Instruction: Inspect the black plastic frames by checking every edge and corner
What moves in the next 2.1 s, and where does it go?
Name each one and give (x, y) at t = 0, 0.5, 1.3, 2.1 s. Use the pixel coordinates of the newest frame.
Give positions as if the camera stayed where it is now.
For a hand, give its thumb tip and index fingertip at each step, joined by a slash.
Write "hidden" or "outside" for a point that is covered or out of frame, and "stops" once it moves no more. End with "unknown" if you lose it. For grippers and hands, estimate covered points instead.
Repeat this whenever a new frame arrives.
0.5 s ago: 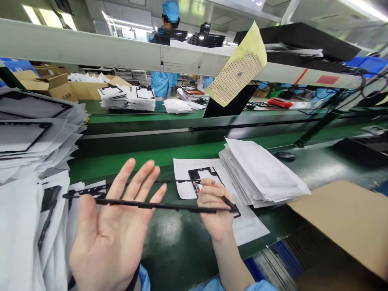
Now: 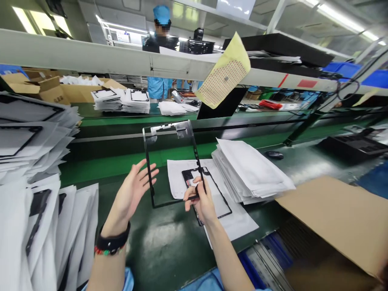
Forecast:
black plastic tablet frame: (173, 164) (170, 169) (169, 170) (162, 192)
left hand: (139, 162)/(149, 159) (150, 191)/(149, 183) (145, 195)/(146, 186) (107, 207)/(123, 193)
right hand: (201, 179)/(194, 183) (203, 185)/(191, 188) (201, 189)/(192, 193) (220, 197)/(207, 187)

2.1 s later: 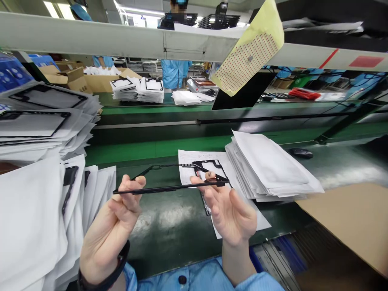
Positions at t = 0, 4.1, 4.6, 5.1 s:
black plastic tablet frame: (171, 179) (189, 198) (196, 209) (165, 202)
left hand: (122, 187)/(136, 177) (134, 210)/(161, 184) (141, 265)/(163, 207) unknown
right hand: (230, 189)/(216, 177) (203, 196)/(199, 197) (197, 197)/(194, 194) (201, 198)/(196, 197)

